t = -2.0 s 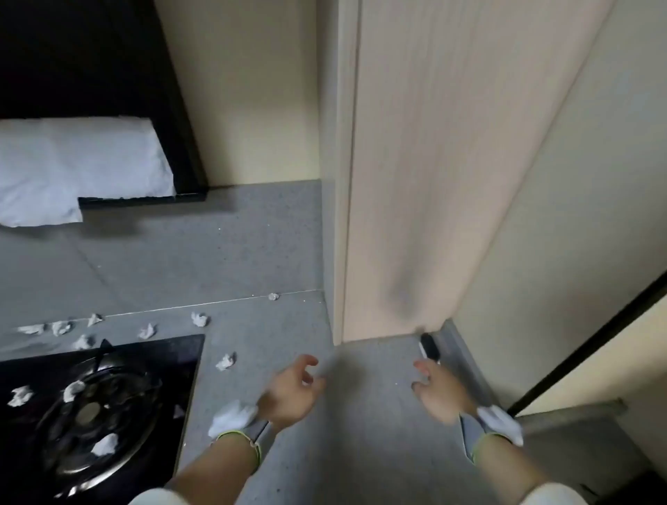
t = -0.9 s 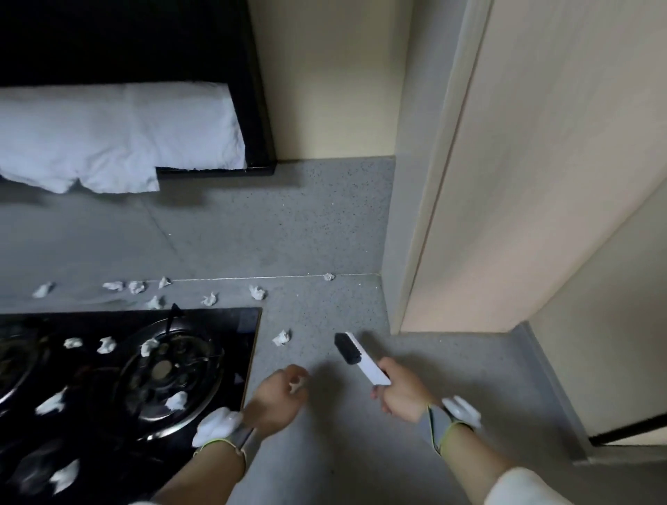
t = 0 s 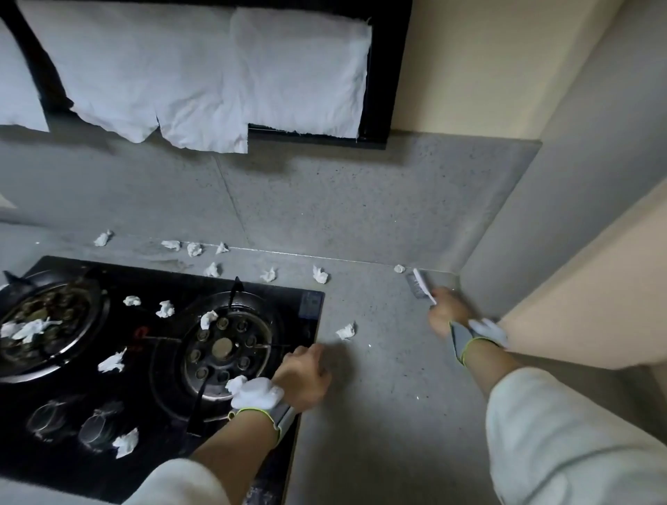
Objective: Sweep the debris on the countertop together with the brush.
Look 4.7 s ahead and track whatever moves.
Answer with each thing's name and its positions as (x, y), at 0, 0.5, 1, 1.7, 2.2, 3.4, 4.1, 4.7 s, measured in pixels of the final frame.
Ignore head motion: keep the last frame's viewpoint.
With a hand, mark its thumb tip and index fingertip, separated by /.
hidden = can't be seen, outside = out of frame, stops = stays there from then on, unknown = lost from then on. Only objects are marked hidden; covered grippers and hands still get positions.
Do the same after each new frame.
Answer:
white brush with dark bristles: (423, 286) (384, 312) (405, 278) (361, 320) (326, 259) (319, 269) (363, 303) (395, 374)
small crumpled tissue scrap: (399, 269) (399, 269) (376, 299) (336, 351) (346, 397) stops
crumpled white tissue scrap: (346, 331) (346, 331) (346, 331) (342, 337) (361, 393) stops
crumpled white tissue scrap: (320, 275) (320, 275) (320, 275) (320, 275) (320, 274) (358, 324) stops
crumpled white tissue scrap: (269, 275) (269, 275) (269, 275) (269, 275) (269, 275) (305, 284) (345, 315) (367, 368)
left hand: (326, 370)/(321, 350) (334, 387)/(319, 352) (337, 382)/(323, 348) (340, 387)/(323, 350) (331, 398)/(312, 348) (321, 386)/(310, 345) (324, 388)/(312, 350) (275, 479)/(273, 438)
right hand: (436, 308)/(434, 302) (408, 321)/(391, 318) (425, 294)/(416, 283) (389, 327)/(365, 320) (350, 269)/(338, 263) (340, 263)/(336, 264) (393, 312)/(367, 306) (424, 396)/(400, 371)

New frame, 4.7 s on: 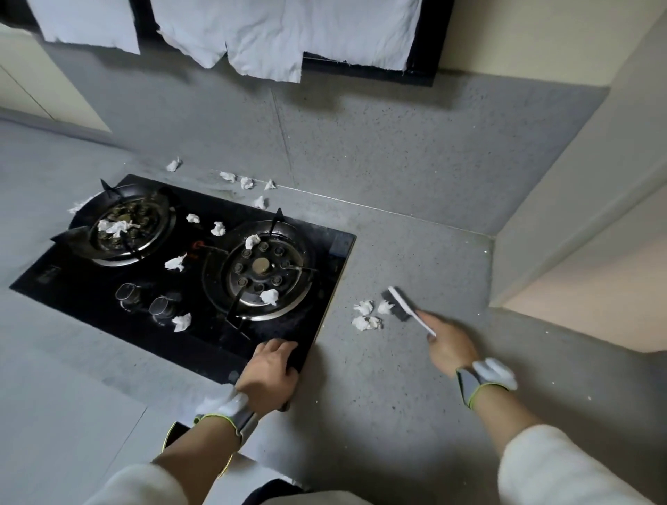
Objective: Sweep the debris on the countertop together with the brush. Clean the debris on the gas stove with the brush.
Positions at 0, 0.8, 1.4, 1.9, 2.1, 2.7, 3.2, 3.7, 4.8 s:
white brush with dark bristles: (409, 310) (278, 368) (297, 437) (236, 381) (256, 382) (290, 331) (299, 286) (298, 256) (223, 285)
black burner pan support: (257, 271) (257, 271) (257, 271) (257, 271) (257, 271) (253, 265) (250, 244) (259, 198) (269, 206)
crumpled white tissue scrap: (252, 242) (252, 242) (252, 242) (252, 242) (252, 242) (252, 242) (252, 242) (252, 242) (211, 304)
left hand: (291, 368)/(294, 340) (219, 375)/(237, 347) (213, 390)/(227, 365) (203, 394)/(227, 360) (199, 381)/(221, 356) (223, 321)/(217, 320) (221, 258)/(209, 265) (221, 153)/(208, 173) (231, 169)/(216, 179)
right hand: (432, 334)/(414, 311) (285, 406)/(281, 370) (279, 474)/(290, 440) (230, 427)/(240, 386) (253, 421)/(259, 385) (296, 352)/(293, 339) (312, 305)/(303, 294) (313, 272)/(298, 265) (253, 278)/(238, 286)

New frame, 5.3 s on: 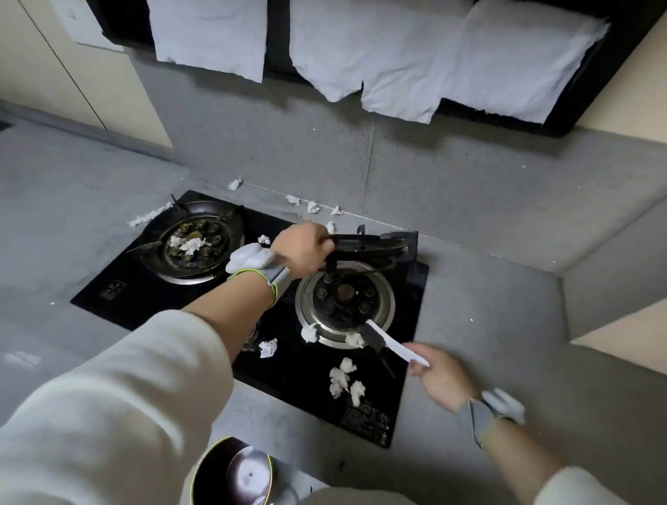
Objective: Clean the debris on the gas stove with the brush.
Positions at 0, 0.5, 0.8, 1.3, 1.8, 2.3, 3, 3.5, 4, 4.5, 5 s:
white brush with dark bristles: (393, 345) (328, 319) (350, 335) (411, 357) (394, 370) (364, 367) (307, 357) (299, 370) (303, 256) (343, 198) (316, 200)
black burner pan support: (365, 248) (349, 269) (342, 274) (341, 287) (342, 290) (344, 290) (334, 290) stops
crumpled white tissue scrap: (310, 333) (310, 333) (331, 355) (339, 348) (339, 348) (328, 362) hidden hidden hidden hidden hidden
crumpled white tissue scrap: (355, 339) (355, 339) (349, 352) (381, 354) (359, 370) hidden hidden hidden hidden hidden hidden
crumpled white tissue scrap: (268, 348) (268, 348) (268, 348) (268, 348) (268, 348) (268, 348) (268, 348) (293, 375) (289, 364) (289, 364) hidden
crumpled white tissue scrap: (330, 227) (330, 227) (330, 227) (330, 227) (330, 227) (330, 227) (330, 227) (330, 227) (330, 227) (330, 227) (296, 240)
left hand: (329, 239)/(318, 249) (311, 278)/(300, 288) (305, 290)/(295, 299) (317, 326)/(307, 330) (315, 333)/(305, 339) (308, 339)/(303, 341) (224, 386)/(235, 374) (185, 388)/(199, 373) (216, 293)/(226, 283) (242, 269)/(246, 261) (263, 272)/(263, 258)
right hand: (415, 363)/(397, 351) (361, 334)/(338, 314) (391, 329)/(360, 324) (439, 382)/(421, 364) (429, 394)/(407, 375) (399, 378)/(380, 364) (340, 374)/(323, 356) (342, 391)/(315, 363) (315, 262)/(314, 263) (345, 188)/(349, 202) (326, 191)/(327, 210)

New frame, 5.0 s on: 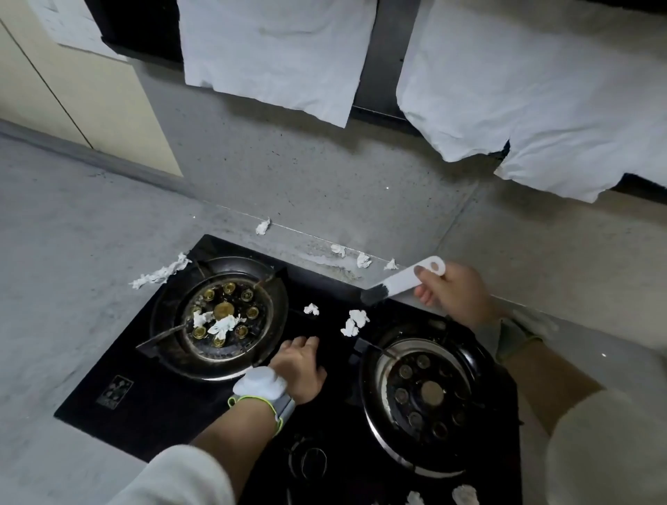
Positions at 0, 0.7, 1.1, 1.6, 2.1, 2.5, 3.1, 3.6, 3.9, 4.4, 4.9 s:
white brush with dark bristles: (402, 280) (381, 270) (365, 254) (380, 251) (377, 259) (351, 248) (346, 246) (356, 234) (345, 253) (355, 251) (386, 281)
crumpled white tissue scrap: (391, 264) (391, 264) (378, 263) (360, 260) (324, 333) stops
crumpled white tissue scrap: (364, 260) (364, 260) (354, 259) (306, 323) stops
crumpled white tissue scrap: (338, 250) (338, 250) (338, 250) (338, 250) (338, 250) (333, 256) (331, 255) (333, 253) (337, 258) (342, 267) (335, 319)
left hand: (323, 366)/(315, 338) (321, 363)/(312, 334) (323, 359)/(314, 331) (324, 361)/(317, 332) (315, 366)/(308, 353) (325, 377)/(313, 345) (327, 374)/(315, 341) (328, 375)/(313, 344) (326, 375)/(313, 343) (327, 376)/(313, 345) (327, 377)/(315, 339)
right hand: (417, 269)/(418, 294) (391, 266)/(391, 276) (372, 260)/(365, 253) (387, 249)/(386, 251) (389, 248)/(386, 254) (357, 252)/(349, 247) (357, 251)/(350, 245) (367, 235)/(357, 231) (355, 250)/(351, 252) (365, 255)/(356, 250) (396, 276)/(395, 283)

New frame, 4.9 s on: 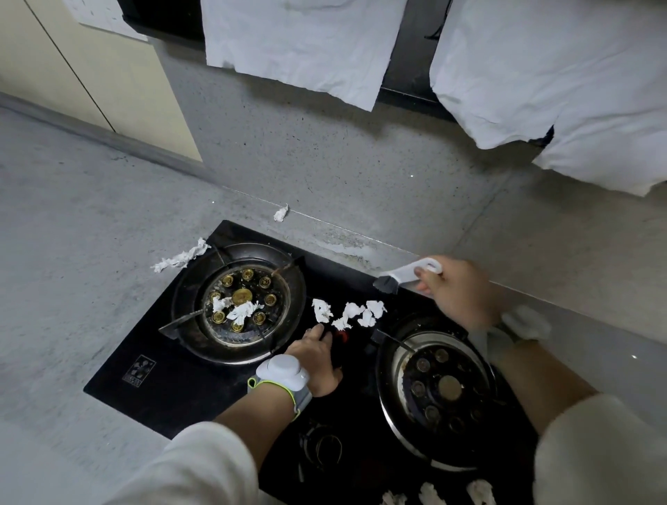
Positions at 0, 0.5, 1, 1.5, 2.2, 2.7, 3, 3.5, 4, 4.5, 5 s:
white brush with dark bristles: (407, 274) (368, 310) (329, 378) (356, 369) (242, 433) (282, 400) (246, 356) (257, 372) (225, 324) (210, 319) (144, 327)
black burner pan support: (239, 302) (239, 302) (239, 302) (239, 302) (239, 302) (238, 300) (250, 296) (270, 270) (283, 268) (281, 274) (278, 279)
crumpled white tissue scrap: hidden (313, 392) (311, 419) (300, 446) hidden hidden hidden hidden hidden hidden hidden
ragged white tissue scrap: (243, 311) (243, 311) (243, 311) (243, 311) (243, 311) (243, 311) (243, 311) (243, 311) (204, 315) (159, 413) (159, 413)
crumpled white tissue scrap: (221, 303) (221, 303) (221, 303) (221, 303) (221, 303) (221, 303) (221, 303) (221, 303) (221, 303) (221, 303) (173, 313)
left hand: (344, 367)/(332, 328) (300, 379)/(302, 356) (257, 415)/(256, 388) (207, 441)/(217, 406) (110, 421)/(128, 399) (144, 338)/(145, 330) (165, 330)/(166, 329) (190, 239)/(191, 243) (213, 229)/(201, 240) (204, 237)/(187, 245) (196, 257)/(182, 264)
right hand: (419, 269)/(417, 276) (378, 294)/(391, 309) (344, 381)/(333, 375) (388, 374)/(380, 381) (247, 459)/(242, 460) (280, 437)/(277, 438) (242, 385)/(239, 386) (248, 421)/(242, 411) (220, 369)/(233, 354) (213, 367)/(225, 344) (163, 362)/(171, 342)

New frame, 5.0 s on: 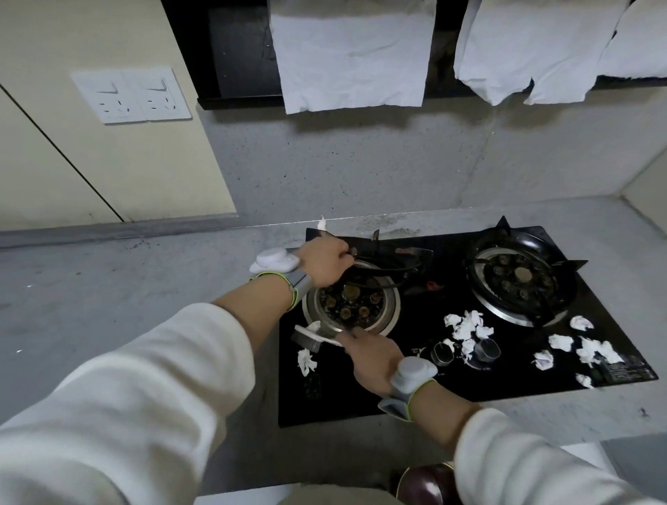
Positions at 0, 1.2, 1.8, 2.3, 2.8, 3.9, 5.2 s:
white brush with dark bristles: (317, 337) (410, 350) (364, 351) (426, 377) (406, 342) (436, 304) (348, 228)
black burner pan support: (380, 258) (367, 264) (368, 264) (368, 270) (361, 280) (346, 297) (344, 288)
crumpled white tissue scrap: (313, 327) (325, 331) (361, 337) (392, 343) hidden hidden hidden
left hand: (349, 254)/(337, 266) (333, 263)/(324, 277) (337, 270)/(328, 284) (343, 284)/(330, 296) (341, 297)/(329, 306) (329, 343)/(314, 349) (269, 284)/(268, 281)
right hand: (354, 350)/(343, 337) (423, 393)/(422, 350) (381, 379)/(371, 346) (460, 420)/(441, 371) (410, 386)/(415, 345) (446, 320)/(441, 311) (336, 211)/(347, 216)

